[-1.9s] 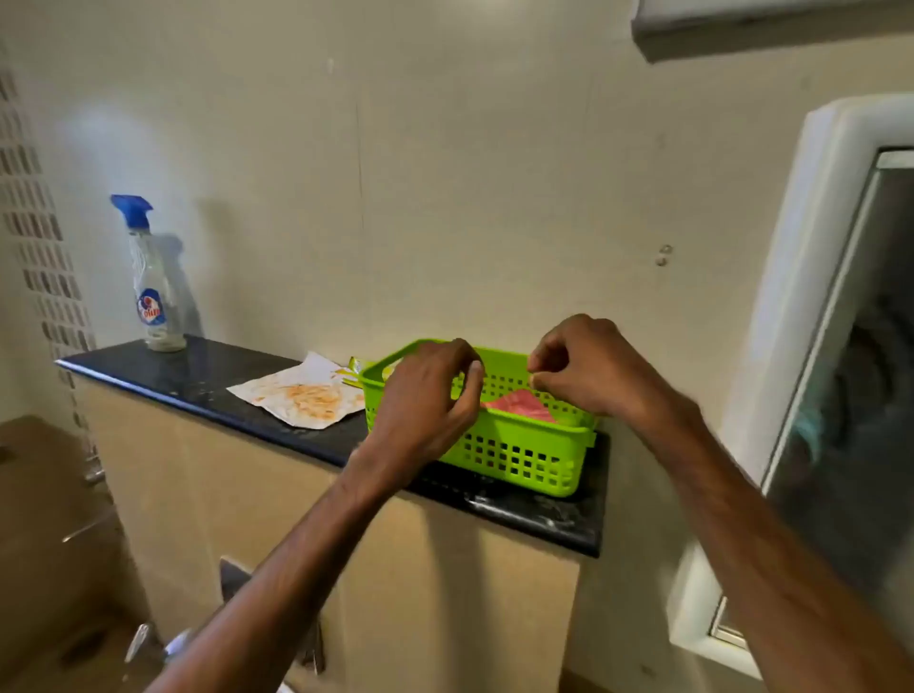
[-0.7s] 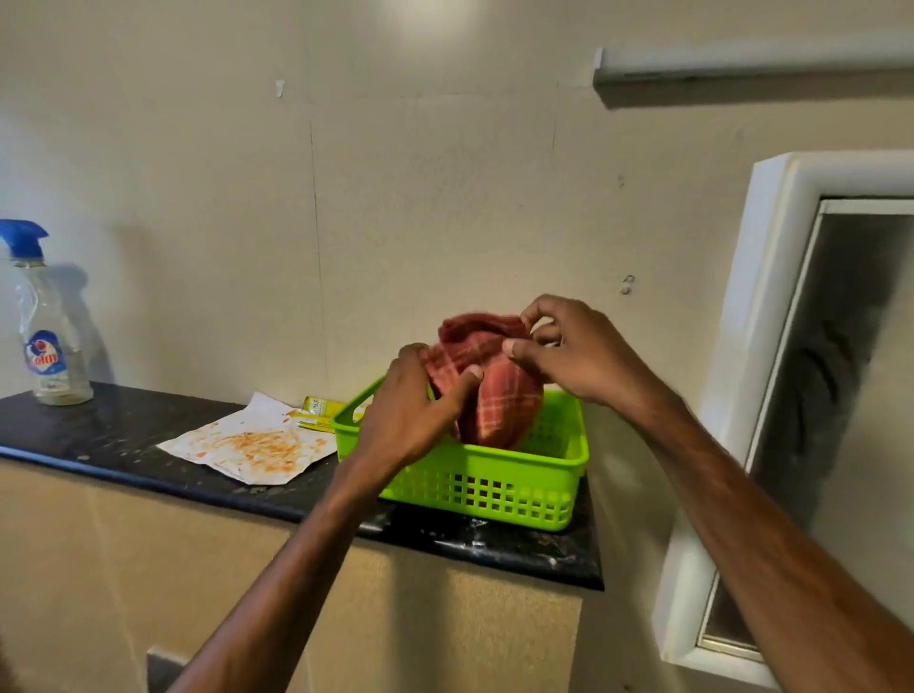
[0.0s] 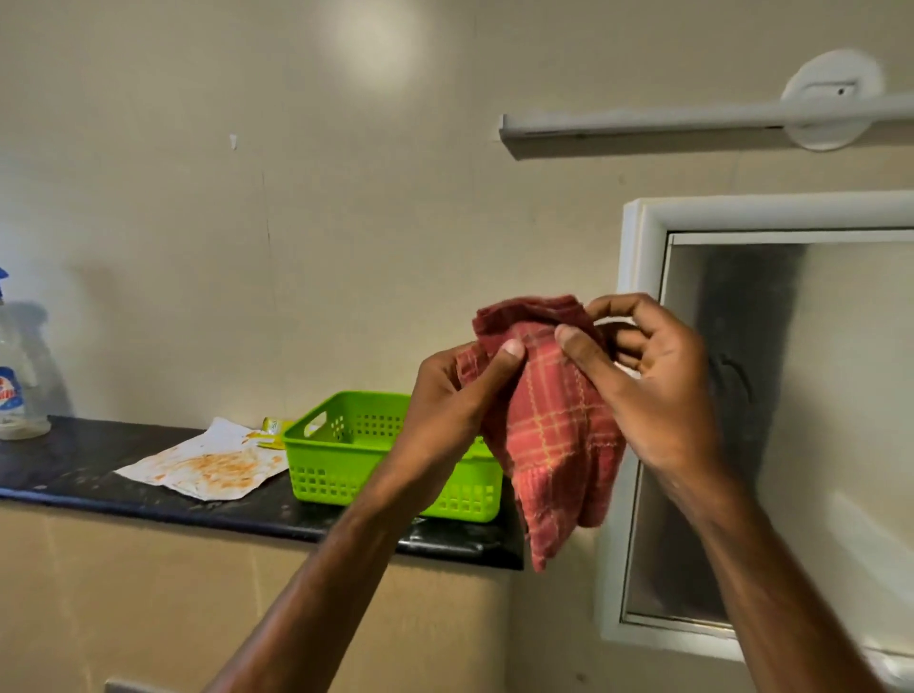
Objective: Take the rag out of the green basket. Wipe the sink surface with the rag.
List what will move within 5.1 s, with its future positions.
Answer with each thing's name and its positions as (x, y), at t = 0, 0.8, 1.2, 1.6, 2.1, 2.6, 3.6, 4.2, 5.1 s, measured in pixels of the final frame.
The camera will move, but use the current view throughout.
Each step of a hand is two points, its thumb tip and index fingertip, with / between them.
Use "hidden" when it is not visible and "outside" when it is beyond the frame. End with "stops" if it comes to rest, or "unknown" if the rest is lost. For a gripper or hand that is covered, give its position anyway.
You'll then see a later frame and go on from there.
red checked rag: (546, 414) (585, 561) (563, 549) (552, 536) (565, 544) outside outside outside outside
left hand: (519, 349)/(537, 362) (559, 482)/(583, 489) (537, 468)/(563, 478) (564, 453)/(577, 482) (543, 458)/(559, 488) (629, 615)/(611, 555) outside outside outside
right hand: (564, 332)/(584, 317) (586, 493)/(579, 470) (585, 495)/(577, 488) (546, 533)/(544, 486) (575, 578)/(579, 528) outside/(635, 676) outside outside outside

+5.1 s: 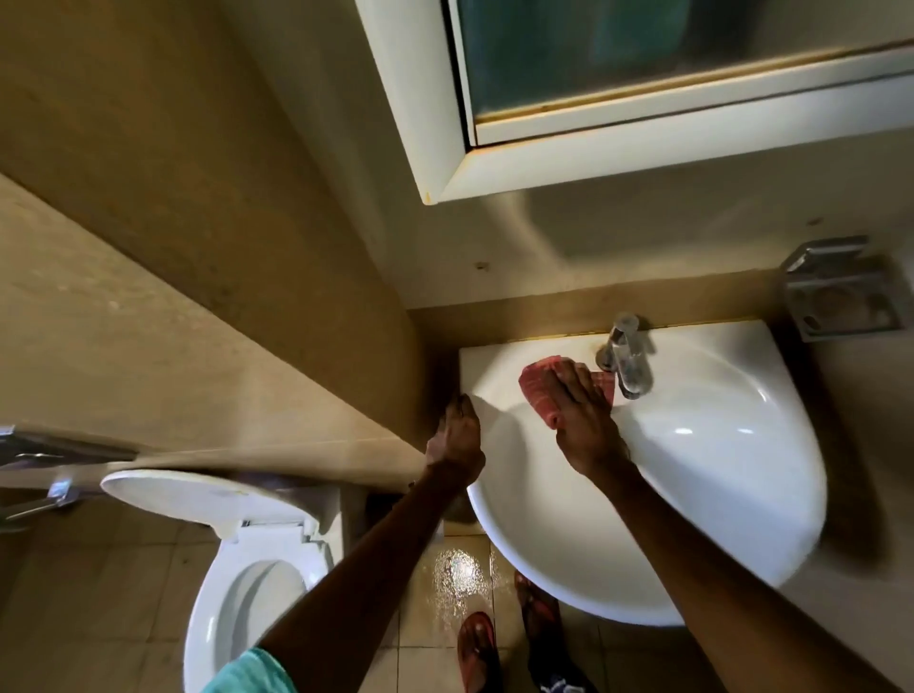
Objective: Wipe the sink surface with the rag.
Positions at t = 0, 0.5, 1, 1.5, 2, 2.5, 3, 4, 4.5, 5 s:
red checked rag: (557, 386) (561, 358) (561, 369) (501, 377) (505, 383) (548, 377) (579, 393) (516, 400) (531, 406) (546, 411)
left hand: (466, 445)/(459, 397) (465, 437)/(465, 406) (473, 428)/(465, 392) (459, 436)/(458, 423) (470, 435)/(470, 430) (465, 434)/(461, 388) (465, 424)/(461, 391) (473, 423)/(464, 417) unknown
right hand: (568, 425)/(549, 378) (555, 379)/(549, 336) (530, 379)/(556, 345) (486, 400)/(480, 366) (477, 408)/(487, 367) (531, 384)/(535, 354) (567, 406)/(568, 373) (493, 408)/(515, 404) unknown

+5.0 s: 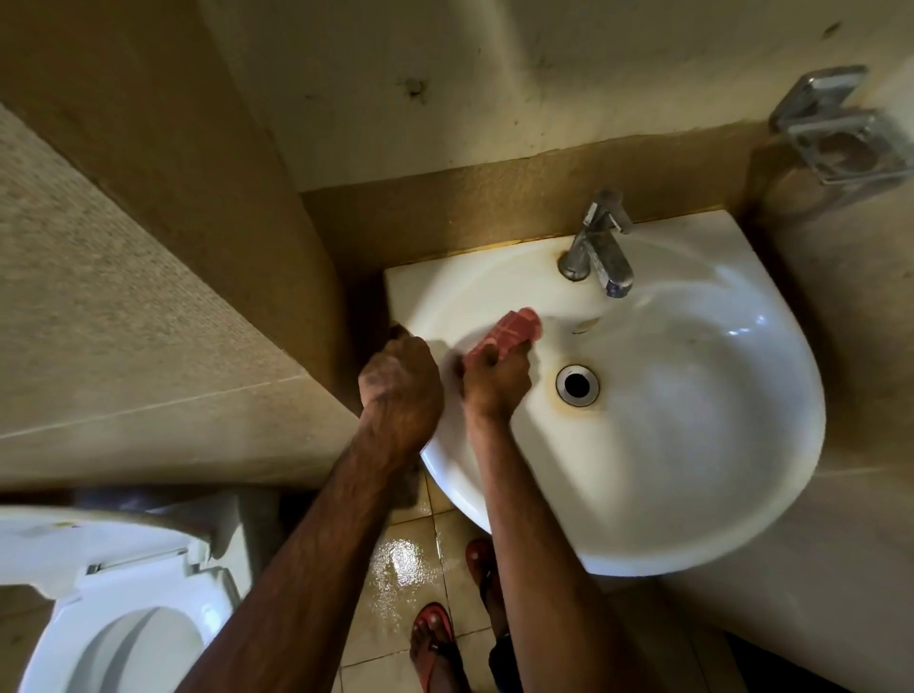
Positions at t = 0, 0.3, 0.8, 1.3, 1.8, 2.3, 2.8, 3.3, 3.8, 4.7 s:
red checked rag: (504, 339) (452, 364) (454, 302) (431, 327) (418, 362) (410, 347) (416, 423) (440, 477) (458, 361) (479, 415)
left hand: (408, 361)/(394, 333) (416, 384)/(392, 337) (389, 396)/(401, 372) (395, 422)/(414, 402) (385, 474)/(409, 451) (386, 476)/(400, 467) (393, 484)/(405, 459) (393, 432)/(421, 438) (426, 405)/(422, 394) (432, 393)/(402, 372)
right hand: (490, 351)/(508, 340) (444, 398)/(454, 353) (420, 336)/(412, 290) (398, 393)/(387, 372) (407, 430)/(384, 399) (379, 430)/(409, 408) (411, 520)/(425, 485) (448, 517)/(423, 449) (444, 383)/(483, 345) (470, 442)/(464, 389)

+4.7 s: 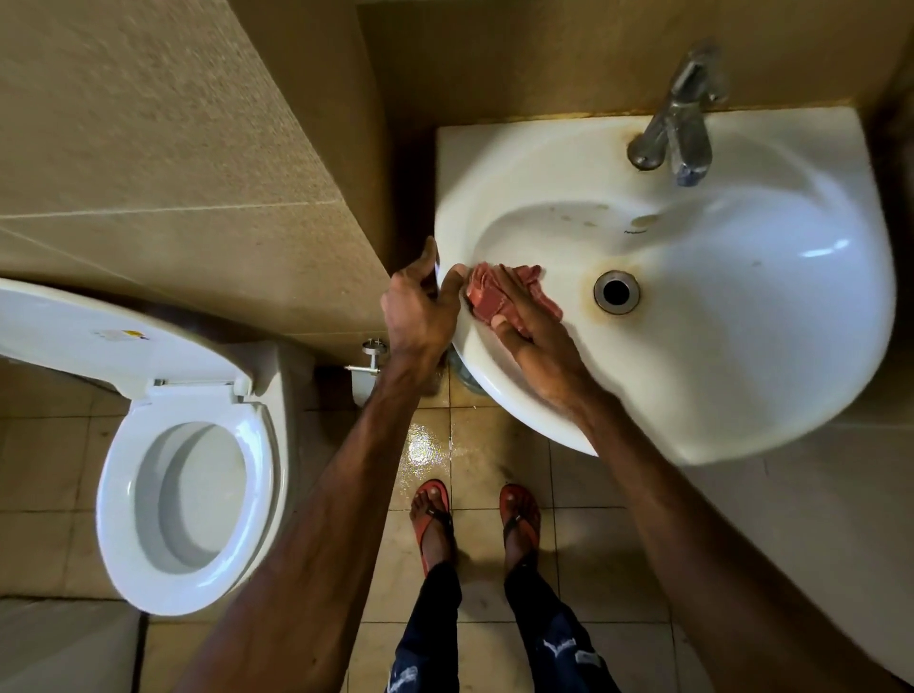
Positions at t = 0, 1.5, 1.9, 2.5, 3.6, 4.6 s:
red checked rag: (507, 296) (452, 280) (497, 366) (485, 377) (581, 312) (597, 328)
left hand: (463, 261)/(437, 239) (371, 306)/(406, 332) (424, 315)/(449, 334) (438, 304)/(452, 332) (446, 299)/(438, 317) (460, 308)/(444, 313)
right hand: (493, 320)/(496, 268) (425, 350)/(437, 327) (509, 466)/(503, 431) (516, 420)/(464, 385) (569, 317)/(592, 286) (575, 338)/(580, 318)

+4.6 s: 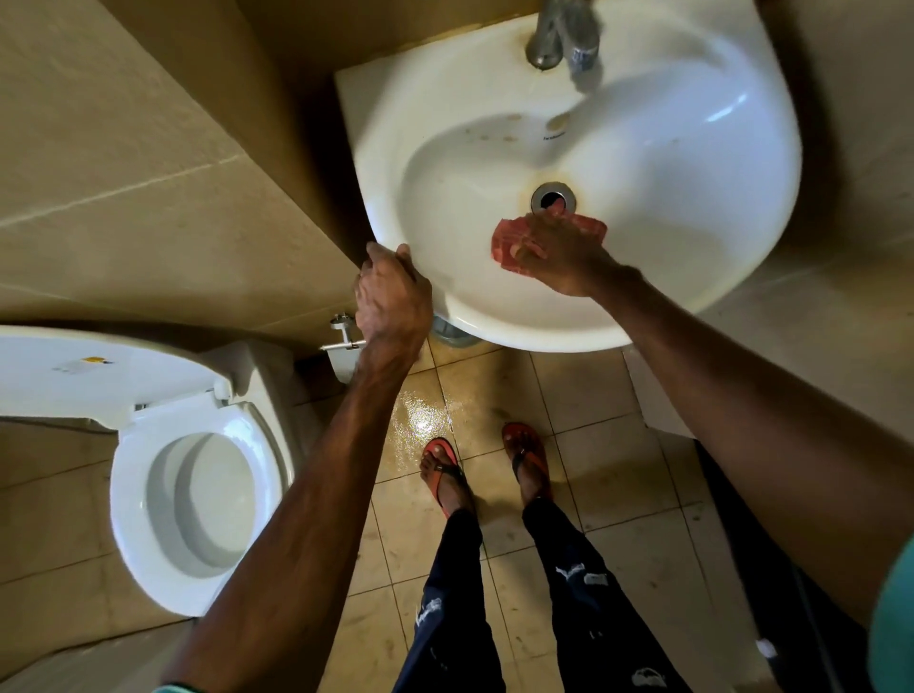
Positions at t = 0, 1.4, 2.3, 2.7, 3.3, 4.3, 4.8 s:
red checked rag: (540, 240) (516, 330) (575, 253) (594, 257) (589, 247) (550, 327) (624, 346)
left hand: (400, 247)/(389, 258) (397, 249)/(365, 242) (505, 280)/(506, 264) (504, 282)/(507, 265) (510, 285)/(510, 261) (506, 286)/(504, 279) (528, 297)/(529, 294)
right hand: (521, 255)/(523, 236) (515, 362)/(521, 295) (553, 272)/(552, 230) (571, 275)/(566, 254) (567, 269)/(559, 247) (527, 347)/(513, 313) (586, 358)/(651, 331)

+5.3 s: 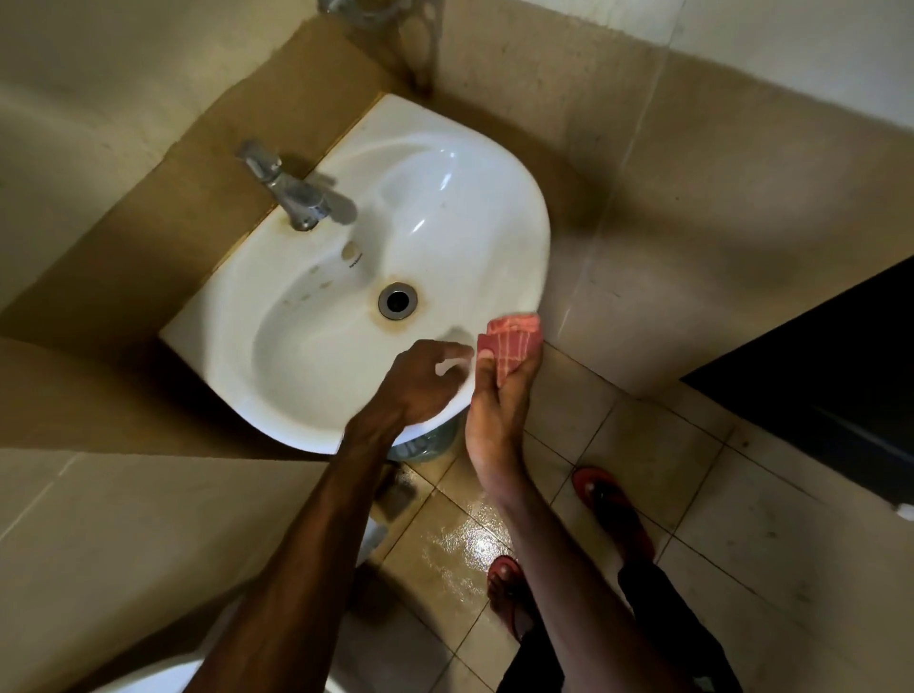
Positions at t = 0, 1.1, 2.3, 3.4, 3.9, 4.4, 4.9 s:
red checked rag: (510, 346) (519, 187) (510, 250) (477, 256) (454, 279) (434, 262) (440, 240)
left hand: (463, 365)/(473, 354) (489, 332)/(497, 320) (470, 344)/(476, 344) (433, 378)/(424, 363) (425, 363)/(409, 351) (420, 367)/(406, 354) (425, 366)/(401, 351)
right hand: (481, 357)/(531, 326) (514, 217)/(541, 170) (488, 312)/(504, 298) (468, 300)/(467, 274) (458, 320)/(437, 299) (421, 298)/(416, 257) (434, 276)/(430, 242)

